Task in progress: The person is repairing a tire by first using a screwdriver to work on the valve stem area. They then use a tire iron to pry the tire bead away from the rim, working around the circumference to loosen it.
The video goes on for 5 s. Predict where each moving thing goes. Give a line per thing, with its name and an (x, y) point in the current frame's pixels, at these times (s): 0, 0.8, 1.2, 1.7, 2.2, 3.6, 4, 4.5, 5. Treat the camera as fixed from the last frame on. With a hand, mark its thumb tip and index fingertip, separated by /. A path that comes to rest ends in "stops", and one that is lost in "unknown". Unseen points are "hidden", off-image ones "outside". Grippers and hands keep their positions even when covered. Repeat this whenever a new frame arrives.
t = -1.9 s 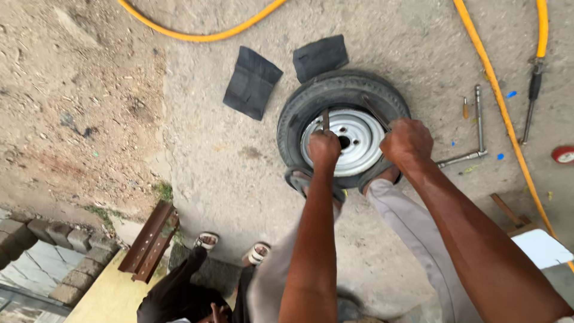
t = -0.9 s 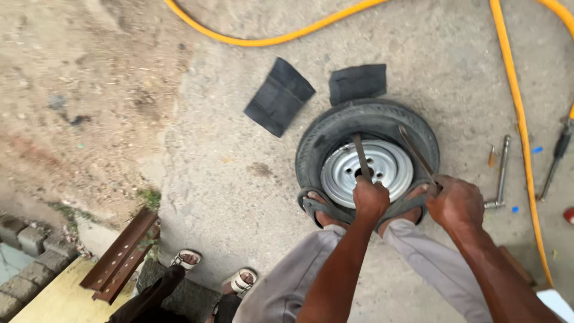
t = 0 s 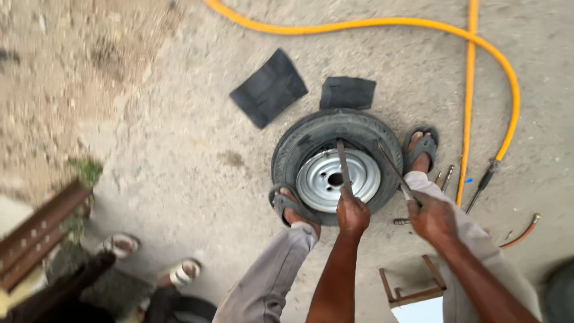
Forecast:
flat dark tire lever: (345, 172) (346, 168) (349, 163) (344, 165) (347, 159) (335, 171) (332, 162) (337, 165) (333, 167)
shiny steel tire iron: (401, 181) (384, 158) (377, 164) (371, 168) (374, 163) (434, 172) (439, 156) (440, 156) (413, 164)
left hand: (357, 199)/(346, 184) (355, 190)/(340, 178) (358, 186)/(344, 173) (351, 179)/(341, 178) (347, 179)/(338, 166) (337, 189)/(326, 183) (337, 179)/(328, 176) (350, 166)/(338, 168) (355, 209)/(351, 204)
right hand: (412, 199)/(413, 189) (389, 168)/(393, 163) (381, 182)/(389, 188) (372, 190)/(378, 195) (368, 190)/(375, 195) (453, 194)/(456, 182) (455, 177)/(456, 170) (463, 174)/(464, 169) (431, 178)/(430, 169)

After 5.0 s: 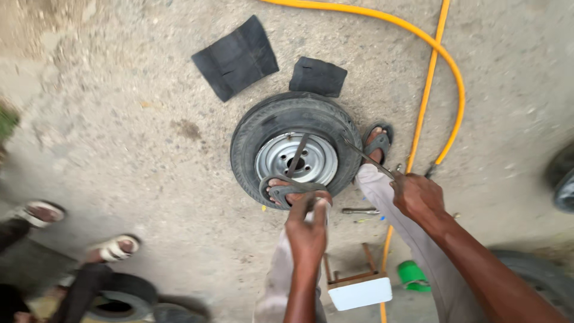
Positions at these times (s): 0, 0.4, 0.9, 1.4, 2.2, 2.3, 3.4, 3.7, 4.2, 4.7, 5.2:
shiny steel tire iron: (380, 168) (362, 163) (385, 152) (390, 153) (378, 160) (382, 174) (385, 188) (389, 173) (390, 168) (383, 177) (338, 160)
left hand: (323, 206)/(318, 200) (263, 199)/(262, 193) (349, 183)/(342, 185) (383, 138)/(365, 159) (379, 156)/(374, 162) (378, 160)/(377, 167) (386, 178)/(380, 179) (386, 162)/(376, 168) (390, 160)/(378, 170) (377, 158)/(378, 165) (352, 170)/(355, 176)
right hand: (395, 184)/(394, 176) (372, 174)/(385, 166) (410, 159)/(412, 151) (418, 154)/(420, 156) (405, 176)/(408, 182) (398, 181)/(396, 197) (415, 207)/(414, 214) (418, 182)/(427, 190) (418, 168)/(424, 173) (404, 183)/(410, 195) (328, 189)/(325, 200)

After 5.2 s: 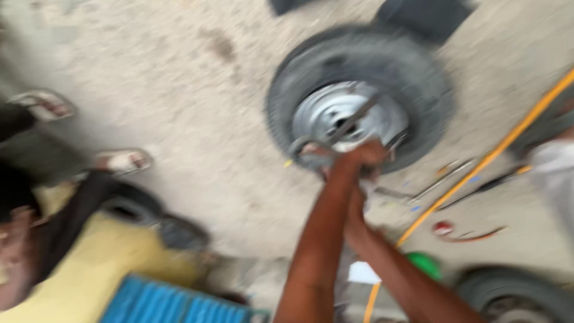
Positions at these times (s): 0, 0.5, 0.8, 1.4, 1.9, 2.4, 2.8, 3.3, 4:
shiny steel tire iron: (375, 163) (338, 160) (413, 213) (416, 203) (413, 204) (382, 202) (349, 170) (392, 206) (427, 304)
left hand: (389, 180)/(389, 186) (286, 191)/(279, 183) (404, 203)/(377, 199) (421, 193)/(402, 196) (415, 184)/(410, 179) (399, 183)/(391, 192) (275, 228)/(261, 210) (298, 298)/(288, 286) outside
right hand: (354, 195)/(348, 206) (318, 179)/(311, 179) (432, 234)/(429, 236) (441, 219)/(443, 231) (432, 220)/(436, 243) (387, 213)/(379, 230) (328, 153)/(313, 157) (395, 248)/(393, 240) (424, 322)/(427, 317)

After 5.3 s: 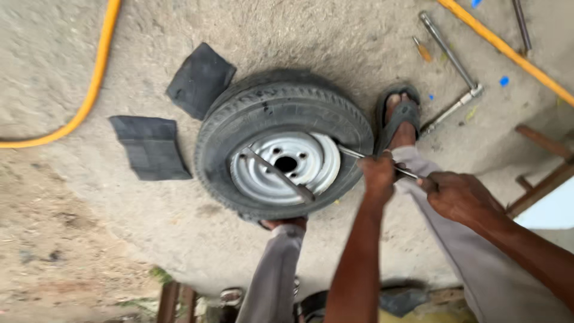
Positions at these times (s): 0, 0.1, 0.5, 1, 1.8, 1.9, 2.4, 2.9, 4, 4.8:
shiny steel tire iron: (390, 167) (394, 184) (347, 213) (302, 215) (371, 208) (374, 213) (359, 231) (324, 225) (367, 243) (353, 258)
left hand: (388, 148)/(383, 151) (390, 160)/(389, 158) (350, 187)/(349, 192) (315, 204)/(311, 200) (378, 203)/(359, 201) (374, 204)/(372, 208) (358, 208)/(361, 214) (272, 210)/(274, 207) (323, 214)/(317, 213) (336, 220)/(346, 234)
right hand: (423, 182)/(432, 190) (419, 199)/(425, 216) (347, 239)/(343, 248) (285, 235)/(284, 230) (393, 229)/(393, 233) (391, 232)/(391, 237) (365, 242)/(360, 259) (309, 250)/(313, 255) (381, 264)/(385, 285) (358, 263)/(353, 284)

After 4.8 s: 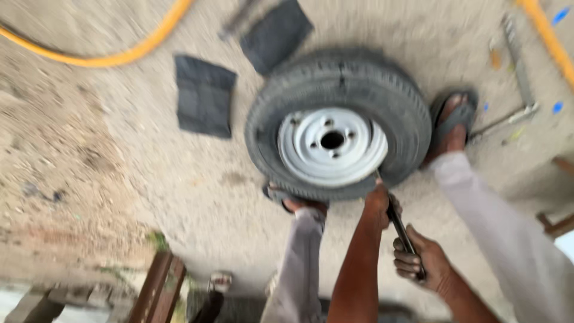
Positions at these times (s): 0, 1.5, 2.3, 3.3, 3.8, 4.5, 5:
shiny steel tire iron: (397, 223) (373, 207) (307, 225) (342, 220) (414, 106) (299, 214) (297, 213)
left hand: (379, 181)/(389, 197) (369, 188)/(376, 201) (291, 220)/(298, 214) (339, 190)/(343, 204) (319, 217)/(329, 217) (299, 189)/(300, 190) (297, 190)/(296, 189)
right hand: (405, 227)/(398, 249) (374, 233)/(375, 243) (313, 260)/(309, 259) (348, 236)/(346, 246) (414, 176)/(413, 156) (293, 260)/(301, 233) (283, 258)/(288, 250)

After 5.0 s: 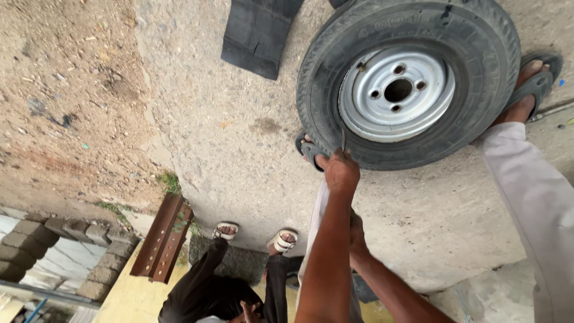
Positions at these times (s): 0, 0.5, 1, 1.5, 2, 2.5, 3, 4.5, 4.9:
shiny steel tire iron: (346, 178) (352, 173) (416, 94) stops
black tire on silver rim: (398, 90) (398, 90) (398, 90) (395, 79) (394, 80) (388, 80) (395, 70) (389, 60) (389, 62)
left hand: (347, 155)/(344, 155) (352, 144)/(345, 150) (309, 111)/(295, 110) (352, 78)/(293, 49) (340, 81)/(293, 50) (333, 79)/(283, 49) (335, 78)/(278, 36) (330, 60)/(273, 22) (334, 64)/(272, 22)
right hand: (327, 222)/(332, 215) (342, 195)/(339, 195) (480, 84)/(512, 54) (430, 48)/outside (437, 55)/outside (421, 49)/outside (429, 29)/outside (366, 80)/(359, 20) (346, 44)/(361, 30)

